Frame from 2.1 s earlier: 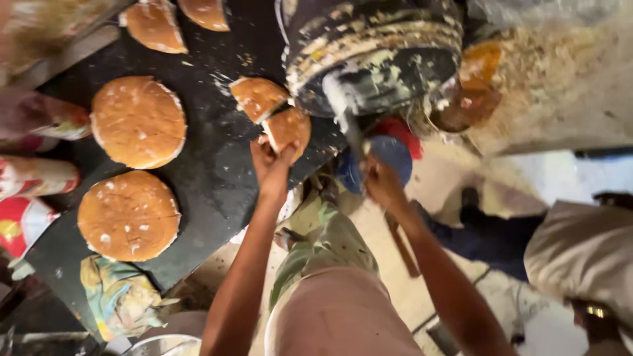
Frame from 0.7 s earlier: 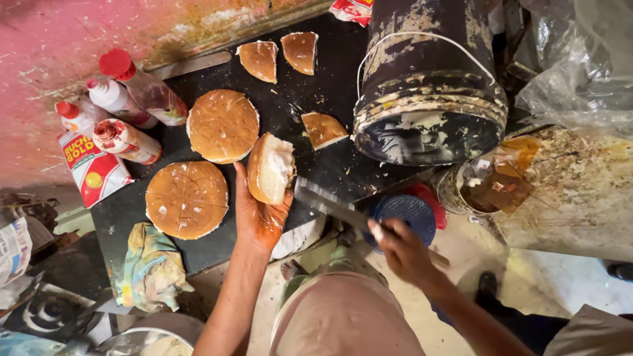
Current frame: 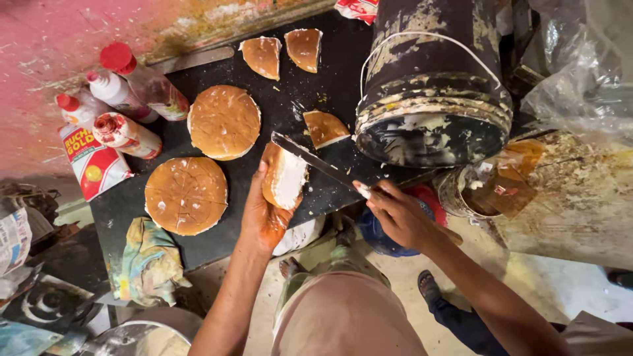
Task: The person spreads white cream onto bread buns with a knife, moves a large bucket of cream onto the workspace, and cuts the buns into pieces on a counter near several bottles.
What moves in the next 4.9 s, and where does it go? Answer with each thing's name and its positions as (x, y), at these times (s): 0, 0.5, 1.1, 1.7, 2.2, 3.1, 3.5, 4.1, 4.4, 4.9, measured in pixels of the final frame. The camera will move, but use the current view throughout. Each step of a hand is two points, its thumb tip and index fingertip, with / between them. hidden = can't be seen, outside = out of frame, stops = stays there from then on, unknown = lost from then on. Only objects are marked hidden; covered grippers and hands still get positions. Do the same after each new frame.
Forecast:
long spreading knife with wooden handle: (356, 186) (356, 200) (364, 218) (369, 211) (367, 201) (387, 198) (410, 249) (448, 212) (453, 180) (443, 174)
quarter wedge of bun: (284, 175) (280, 172) (285, 176) (293, 188) (294, 186) (295, 160) (349, 58) stops
quarter wedge of bun: (324, 129) (324, 129) (324, 129) (324, 129) (324, 129) (324, 129) (324, 129) (321, 138) (324, 151) (289, 179)
left hand: (260, 163)/(279, 156) (259, 163)/(276, 156) (262, 168)/(285, 163) (272, 179)/(297, 175) (272, 176)/(288, 169) (273, 146)/(289, 139) (344, 44)/(332, 27) (326, 144)/(328, 114) (331, 155)/(320, 132) (280, 166)/(288, 164)
right hand: (373, 207)/(361, 187) (367, 221)/(358, 207) (374, 238)/(365, 224) (378, 227)/(370, 210) (383, 218)/(367, 199) (399, 222)/(395, 212) (415, 274)/(416, 271) (446, 242)/(448, 228) (447, 206)/(450, 189) (445, 203)/(443, 188)

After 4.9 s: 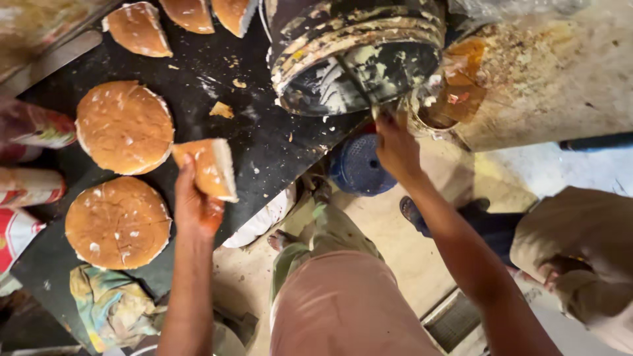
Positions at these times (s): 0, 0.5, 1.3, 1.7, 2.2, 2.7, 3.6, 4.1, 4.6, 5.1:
long spreading knife with wooden handle: (372, 107) (354, 171) (323, 183) (293, 191) (285, 158) (299, 170) (365, 92) (354, 176) (317, 200) (304, 200)
quarter wedge of bun: (209, 167) (215, 165) (200, 176) (199, 175) (203, 176) (182, 166) (234, 177) (228, 176) (223, 198) (218, 202)
left hand: (186, 159)/(198, 152) (192, 157)/(206, 144) (172, 171)/(186, 155) (173, 173)/(187, 157) (175, 171)/(187, 153) (154, 164)/(164, 145) (205, 171)/(228, 161) (210, 175)/(217, 156) (202, 198)/(217, 161) (198, 198)/(206, 167)
right hand: (382, 136)/(376, 121) (364, 190)/(358, 185) (336, 198)/(326, 192) (318, 194)/(295, 189) (310, 170)/(289, 161) (320, 186)/(303, 178) (368, 123)/(365, 104) (366, 198)/(360, 197) (338, 215)/(328, 209) (332, 206)/(309, 199)

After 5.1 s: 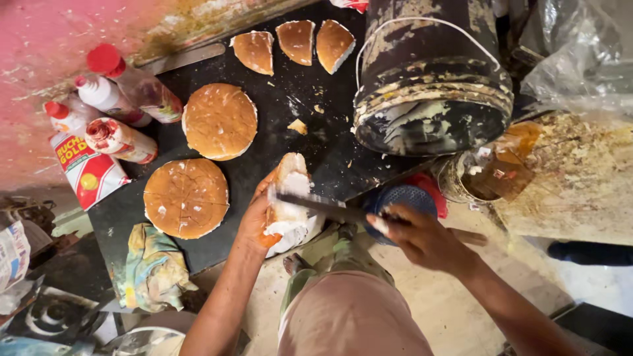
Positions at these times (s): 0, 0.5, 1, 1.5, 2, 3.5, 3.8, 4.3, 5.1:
long spreading knife with wooden handle: (366, 218) (374, 187) (376, 201) (385, 218) (411, 209) (408, 221) (366, 223) (378, 229) (361, 185)
quarter wedge of bun: (289, 198) (290, 197) (296, 190) (307, 150) (295, 85) (296, 100) stops
quarter wedge of bun: (233, 139) (233, 139) (233, 139) (233, 139) (233, 139) (281, 178) (315, 186) (278, 180) (297, 183)
left hand: (277, 189)/(287, 166) (278, 190)/(290, 169) (285, 182)/(298, 162) (291, 143)/(300, 131) (295, 92)/(265, 81) (261, 169)/(277, 164) (293, 178)/(311, 174) (258, 177)/(273, 167) (276, 171)/(293, 164)
right hand: (389, 231)/(372, 217) (396, 206)/(380, 193) (391, 223)/(380, 209) (405, 234)/(390, 217) (423, 232)/(420, 227) (412, 233)/(402, 230) (370, 242)/(368, 232) (388, 243)/(379, 232) (381, 206)/(365, 189)

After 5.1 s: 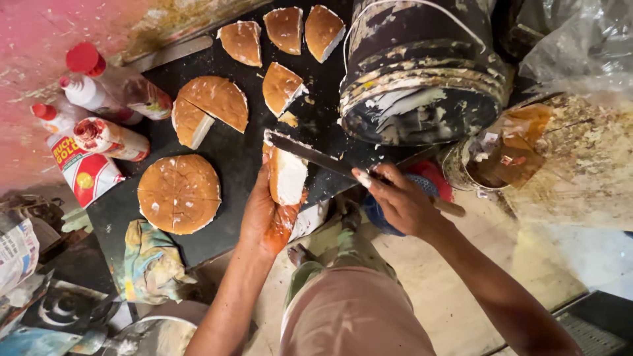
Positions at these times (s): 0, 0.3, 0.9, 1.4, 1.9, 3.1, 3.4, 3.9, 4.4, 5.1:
long spreading knife with wooden handle: (354, 173) (367, 212) (368, 227) (366, 197) (371, 203) (372, 218) (357, 203) (398, 210) (442, 171) (431, 156)
quarter wedge of bun: (287, 173) (289, 160) (299, 163) (302, 181) (296, 177) (284, 175) (285, 173) (319, 125) (324, 116) (324, 116)
quarter wedge of bun: (228, 103) (228, 103) (228, 103) (228, 103) (228, 103) (228, 103) (228, 103) (228, 103) (228, 103) (270, 146)
left hand: (266, 161)/(283, 154) (269, 151)/(292, 145) (276, 147)/(298, 145) (281, 169)/(298, 163) (273, 163)/(288, 160) (261, 162)/(277, 155) (264, 157)/(278, 152) (318, 115)/(308, 98) (250, 111)/(241, 113) (256, 151)/(247, 139)
right hand: (375, 194)/(358, 177) (388, 218)/(369, 205) (389, 233)/(371, 222) (383, 217)/(371, 203) (393, 217)/(374, 202) (391, 230)/(374, 216) (377, 222)/(362, 205) (411, 233)/(405, 220) (452, 221)/(449, 214) (430, 175)/(428, 173)

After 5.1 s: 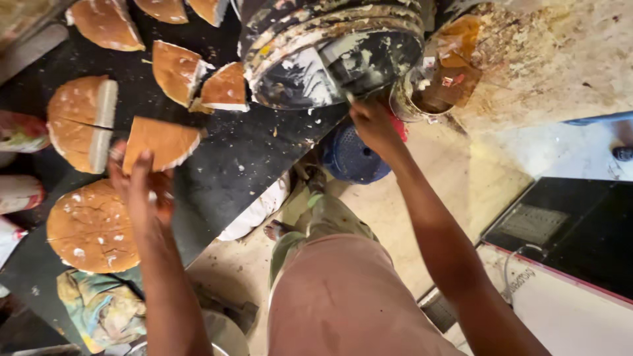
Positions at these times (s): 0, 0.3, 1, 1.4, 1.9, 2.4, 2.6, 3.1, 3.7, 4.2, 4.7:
long spreading knife with wooden handle: (348, 96) (340, 88) (303, 182) (303, 201) (263, 207) (255, 179) (266, 208) (275, 213) (331, 81) (302, 179) (306, 198)
quarter wedge of bun: (160, 143) (185, 164) (201, 180) (154, 210) (148, 215) (142, 209) (135, 201) (147, 187) (200, 177) (213, 191) (166, 239)
left hand: (142, 155)/(127, 145) (153, 168)/(170, 150) (174, 171)/(200, 163) (131, 198)/(157, 179) (128, 197)/(149, 185) (118, 190)/(139, 175) (111, 187)/(133, 170) (122, 175)/(150, 158) (171, 171)/(192, 159) (191, 176)/(215, 164) (153, 216)/(172, 202)
right hand: (353, 116)/(351, 114) (353, 113)/(345, 95) (319, 204)/(310, 192) (321, 211)/(304, 204) (293, 210)/(263, 207) (283, 190)/(253, 183) (297, 206)/(267, 210) (307, 211)/(282, 209) (344, 112)/(340, 105) (323, 204)/(320, 199) (325, 206)/(313, 204)

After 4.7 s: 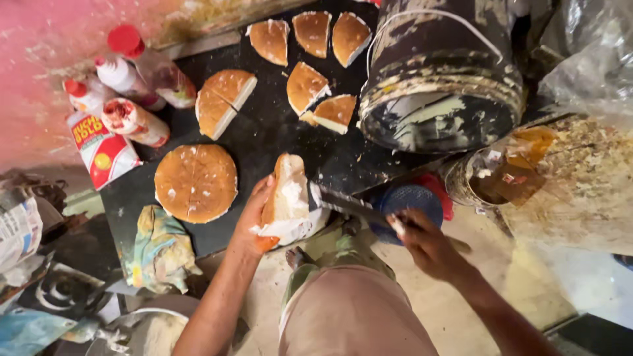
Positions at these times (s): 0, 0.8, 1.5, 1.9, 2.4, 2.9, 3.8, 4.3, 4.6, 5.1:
long spreading knife with wooden handle: (384, 220) (369, 184) (362, 219) (401, 196) (454, 159) (440, 169) (375, 228) (349, 217) (372, 207) (375, 219)
quarter wedge of bun: (287, 196) (281, 209) (274, 159) (276, 123) stops
quarter wedge of bun: (215, 116) (215, 116) (215, 116) (215, 116) (210, 120) (247, 132) (281, 189) (274, 193) (273, 193) (271, 181)
left hand: (272, 179)/(286, 175) (270, 184)/(288, 178) (255, 145)/(276, 146) (268, 119)/(258, 125) (215, 105)/(198, 98) (238, 124)/(239, 119) (255, 180)/(276, 168) (245, 184)/(266, 174) (244, 183)/(266, 171) (244, 168)/(268, 158)
right hand: (398, 233)/(389, 227) (388, 202)/(373, 188) (381, 232)/(365, 219) (411, 224)/(408, 206) (453, 187)/(453, 174) (445, 187)/(443, 193) (388, 241)/(376, 228) (373, 226)/(350, 216) (386, 223)/(368, 211) (392, 227)/(373, 220)

